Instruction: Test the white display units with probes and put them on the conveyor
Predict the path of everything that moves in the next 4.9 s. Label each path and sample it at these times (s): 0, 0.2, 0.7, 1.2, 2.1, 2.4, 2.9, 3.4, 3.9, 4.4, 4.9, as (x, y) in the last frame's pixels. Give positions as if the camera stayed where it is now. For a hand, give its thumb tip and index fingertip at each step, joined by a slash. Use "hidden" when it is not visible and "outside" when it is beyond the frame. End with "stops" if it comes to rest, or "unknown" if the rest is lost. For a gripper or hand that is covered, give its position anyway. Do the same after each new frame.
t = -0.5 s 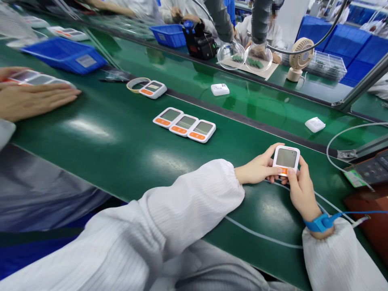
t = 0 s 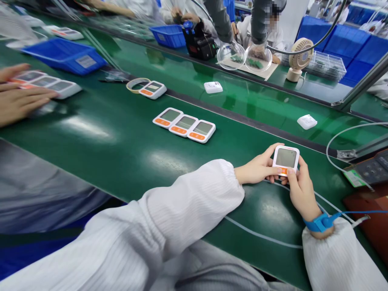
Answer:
white display unit with orange buttons: (286, 160) (285, 160) (285, 160) (286, 161) (285, 160) (285, 160) (286, 160) (308, 155) (320, 160) stops
thin translucent probe tube: (324, 200) (324, 200) (324, 200) (324, 200) (324, 200) (324, 200) (324, 200) (324, 200) (324, 200) (324, 200) (266, 175)
left hand: (287, 172)/(284, 146) (288, 172)/(284, 147) (287, 171)/(284, 146) (288, 172)/(284, 146) (287, 171)/(284, 147) (288, 172)/(284, 147) (287, 173)/(284, 146) (285, 173)/(286, 150) (283, 174)/(288, 172) (274, 168)/(284, 169) (242, 135)/(238, 128)
right hand: (288, 168)/(293, 155) (288, 168)/(293, 154) (289, 168)/(292, 155) (288, 168)/(292, 155) (289, 168)/(293, 155) (288, 168)/(293, 155) (288, 168)/(293, 154) (312, 163)/(325, 147) (327, 162)/(330, 154) (283, 173)/(282, 167) (274, 179)/(273, 176)

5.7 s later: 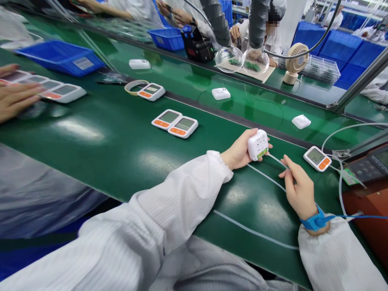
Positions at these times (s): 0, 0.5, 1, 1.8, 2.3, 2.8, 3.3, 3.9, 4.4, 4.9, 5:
white display unit with orange buttons: (258, 145) (270, 164) (272, 164) (273, 167) (275, 169) (275, 169) (275, 171) (277, 161) (285, 160) stops
thin translucent probe tube: (278, 161) (279, 172) (283, 169) (288, 173) (289, 176) (289, 176) (288, 179) (297, 164) (318, 208) stops
left hand: (259, 128)/(269, 140) (276, 148)/(284, 157) (282, 155)/(284, 154) (285, 161)/(286, 156) (286, 164)/(288, 156) (287, 164)/(287, 156) (287, 167)/(287, 161) (288, 162)/(282, 155) (286, 169)/(284, 153) (284, 169)/(282, 154) (283, 168)/(283, 154)
right hand: (289, 172)/(281, 158) (282, 173)/(279, 173) (285, 171)/(281, 172) (284, 173)/(283, 175) (283, 174)/(282, 177) (283, 173)/(281, 178) (282, 175)/(281, 179) (276, 175)/(287, 155) (288, 169)/(294, 154) stops

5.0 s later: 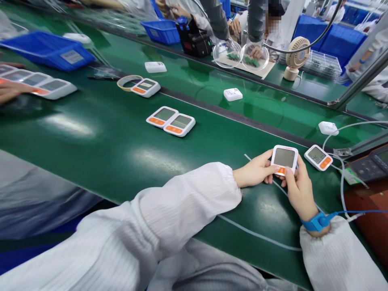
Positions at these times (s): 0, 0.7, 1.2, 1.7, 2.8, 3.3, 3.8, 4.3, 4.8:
white display unit with orange buttons: (284, 160) (284, 160) (284, 160) (284, 160) (284, 162) (291, 159) stops
white display unit with orange buttons: (179, 124) (179, 124) (179, 124) (179, 124) (179, 124) (179, 124) (179, 124) (176, 126) (246, 134)
thin translucent probe tube: (319, 208) (320, 208) (319, 208) (320, 209) (320, 209) (318, 200) (316, 191) (314, 182) (314, 182)
thin translucent probe tube: (279, 187) (279, 187) (279, 187) (279, 187) (279, 187) (279, 187) (279, 187) (259, 171) (268, 157)
left hand: (283, 168)/(283, 153) (283, 169)/(283, 153) (284, 168)/(283, 153) (285, 169)/(283, 152) (286, 170)/(285, 156) (284, 177)/(284, 177) (279, 170)/(274, 177) (223, 123)/(212, 111) (251, 142)/(252, 127)
right hand: (286, 169)/(293, 152) (286, 168)/(293, 153) (286, 168)/(292, 153) (286, 168)/(292, 153) (286, 168)/(294, 154) (296, 164)/(299, 150) (288, 168)/(290, 156) (276, 177)/(269, 173) (285, 174)/(276, 159)

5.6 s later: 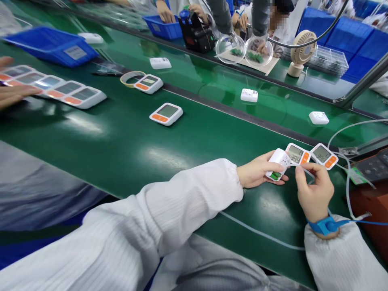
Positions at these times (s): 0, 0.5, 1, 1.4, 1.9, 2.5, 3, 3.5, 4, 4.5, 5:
white display unit with orange buttons: (278, 165) (278, 168) (279, 165) (279, 166) (280, 167) (281, 168) (282, 165) (281, 167) (286, 163) stops
thin translucent probe tube: (298, 166) (288, 168) (287, 169) (286, 169) (287, 171) (288, 175) (301, 177) (312, 179) (317, 181) stops
left hand: (287, 171)/(288, 158) (286, 176)/(292, 161) (282, 154)/(292, 145) (283, 156)/(294, 145) (283, 158)/(295, 150) (284, 164)/(295, 152) (286, 170)/(294, 155) (290, 175)/(283, 150) (287, 175)/(289, 147) stops
right hand: (299, 168)/(301, 169) (282, 174)/(280, 169) (287, 171)/(285, 173) (287, 172)/(284, 175) (286, 174)/(284, 177) (285, 174)/(284, 179) (285, 173)/(284, 179) (278, 176)/(289, 155) (288, 169)/(297, 152) stops

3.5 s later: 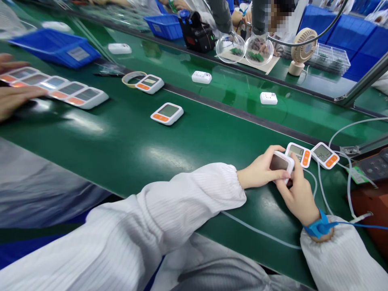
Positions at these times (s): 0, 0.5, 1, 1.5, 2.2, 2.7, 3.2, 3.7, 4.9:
white display unit with orange buttons: (281, 167) (287, 162) (286, 163) (286, 163) (286, 163) (286, 163) (286, 163) (282, 164) (275, 161)
white display unit with orange buttons: (167, 113) (167, 113) (167, 113) (167, 113) (167, 113) (167, 113) (167, 113) (167, 113) (177, 109)
thin translucent probe tube: (313, 178) (318, 180) (318, 179) (318, 179) (318, 180) (317, 178) (317, 178) (318, 178) (323, 185)
thin translucent probe tube: (260, 232) (260, 232) (260, 232) (260, 232) (260, 232) (260, 232) (260, 232) (260, 232) (242, 212)
left hand: (291, 174)/(283, 149) (288, 174)/(290, 146) (287, 174)/(288, 148) (288, 174)/(289, 149) (287, 174)/(288, 148) (288, 175)/(288, 148) (288, 175)/(288, 148) (284, 162)/(285, 151) (193, 114)/(176, 105)
right hand: (278, 176)/(289, 154) (289, 169)/(298, 151) (286, 170)/(295, 151) (286, 169)/(296, 151) (286, 170)/(296, 151) (286, 170)/(295, 151) (286, 169)/(296, 151) (285, 169)/(295, 152) (244, 222)/(248, 217)

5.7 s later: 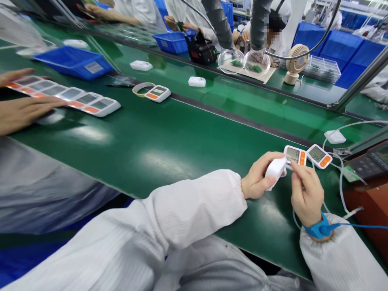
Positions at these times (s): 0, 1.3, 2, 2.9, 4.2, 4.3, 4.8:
white display unit with orange buttons: (275, 172) (274, 169) (273, 169) (275, 168) (284, 168) stops
thin translucent probe tube: (289, 166) (285, 185) (287, 184) (286, 188) (288, 207) stops
left hand: (276, 182)/(283, 157) (276, 180)/(289, 162) (277, 177)/(289, 160) (278, 181)/(289, 161) (287, 183)/(288, 152) stops
right hand: (295, 174)/(288, 161) (282, 182)/(280, 187) (283, 180)/(282, 184) (280, 182)/(279, 187) (292, 177)/(299, 156) stops

